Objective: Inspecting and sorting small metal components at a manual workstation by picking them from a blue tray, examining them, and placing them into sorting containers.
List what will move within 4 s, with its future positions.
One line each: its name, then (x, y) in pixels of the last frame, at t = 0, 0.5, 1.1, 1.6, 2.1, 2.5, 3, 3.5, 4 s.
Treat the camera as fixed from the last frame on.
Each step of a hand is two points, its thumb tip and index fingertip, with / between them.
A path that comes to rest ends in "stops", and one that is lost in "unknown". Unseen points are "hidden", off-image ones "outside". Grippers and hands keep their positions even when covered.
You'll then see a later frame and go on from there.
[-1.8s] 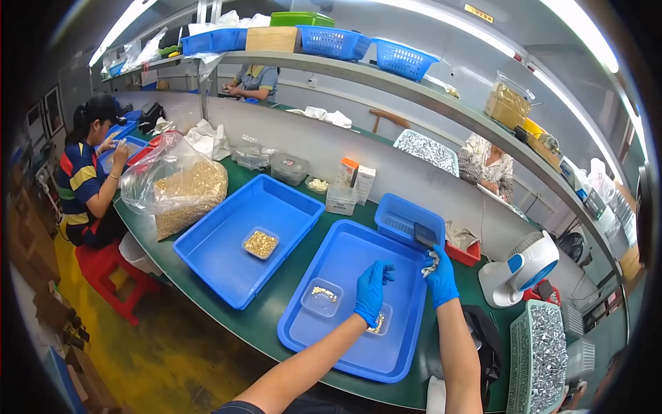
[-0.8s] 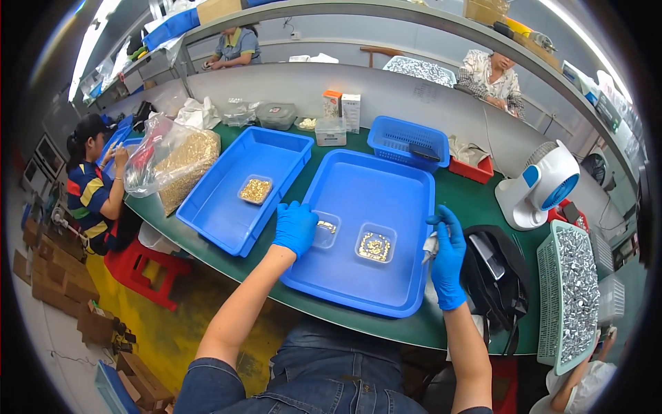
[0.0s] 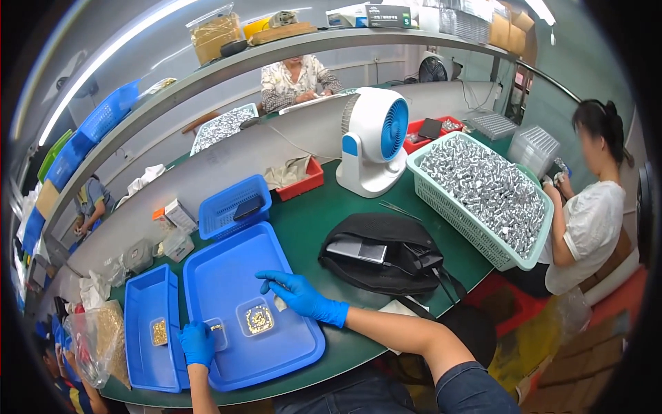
thin metal tool with cloth-wrapped handle: (278, 301) (283, 296) (289, 289) (289, 292) (290, 291) hidden hidden hidden hidden
left hand: (209, 333)/(208, 330) (252, 290)/(254, 288) (252, 292)/(257, 289) (260, 293)/(265, 292) (266, 291)/(271, 289) (254, 296)/(259, 296) stops
right hand: (271, 286)/(258, 274) (276, 286)/(268, 277) (279, 295)/(275, 287) (281, 295)/(277, 288) (285, 292)/(281, 284) (275, 296)/(270, 290) stops

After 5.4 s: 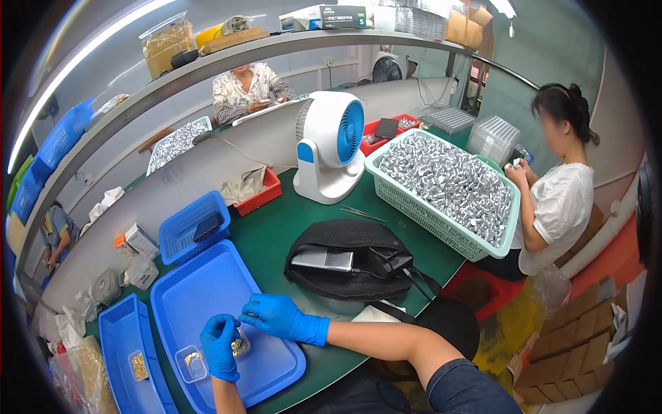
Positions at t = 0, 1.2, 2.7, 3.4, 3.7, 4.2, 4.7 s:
thin metal tool with cloth-wrapped handle: (249, 317) (253, 319) (261, 309) (260, 311) (263, 312) (262, 306) hidden
right hand: (246, 320)/(247, 313) (246, 316)/(242, 308) (253, 316)/(251, 310) (256, 316)/(252, 310) (256, 316)/(257, 311) (252, 313)/(253, 306) (257, 348)/(255, 342)

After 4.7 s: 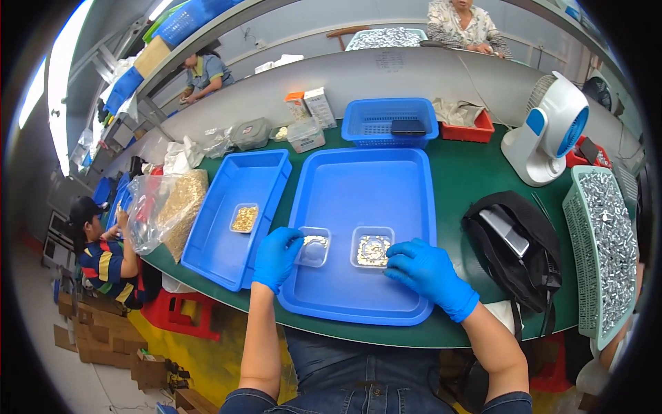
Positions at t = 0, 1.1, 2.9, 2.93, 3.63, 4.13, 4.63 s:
thin metal tool with cloth-wrapped handle: hidden (392, 263) (409, 252) stops
small clear tub of gold and silver parts: (372, 248) (384, 235) stops
left hand: (302, 241)/(302, 233) (331, 241)/(332, 239) (377, 245)/(377, 229) (378, 245)/(377, 228) unknown
right hand: (392, 270)/(395, 263) (398, 265)/(401, 258) (402, 253)/(401, 244) stops

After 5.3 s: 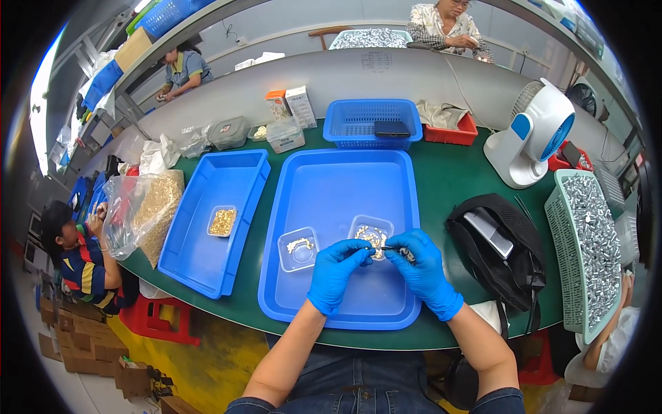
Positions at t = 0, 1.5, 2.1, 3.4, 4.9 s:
left hand: (364, 252)/(369, 244) (367, 254)/(370, 246) (369, 255)/(372, 247) (303, 245)/(305, 245) (368, 251)/(367, 235)

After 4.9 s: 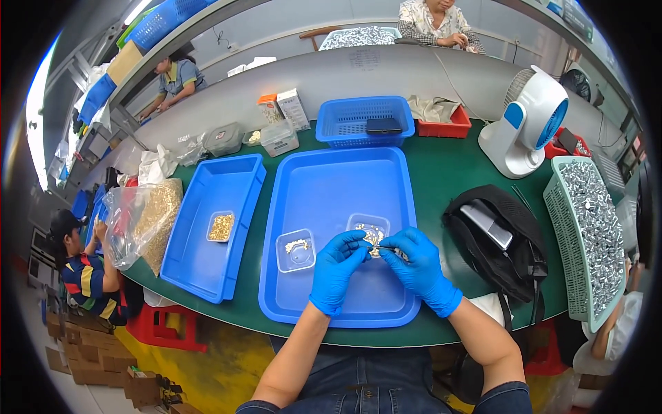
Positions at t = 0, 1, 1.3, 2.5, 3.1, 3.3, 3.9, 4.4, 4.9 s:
left hand: (365, 249)/(363, 233) (363, 249)/(360, 232) (364, 249)/(364, 238) (366, 254)/(368, 245) stops

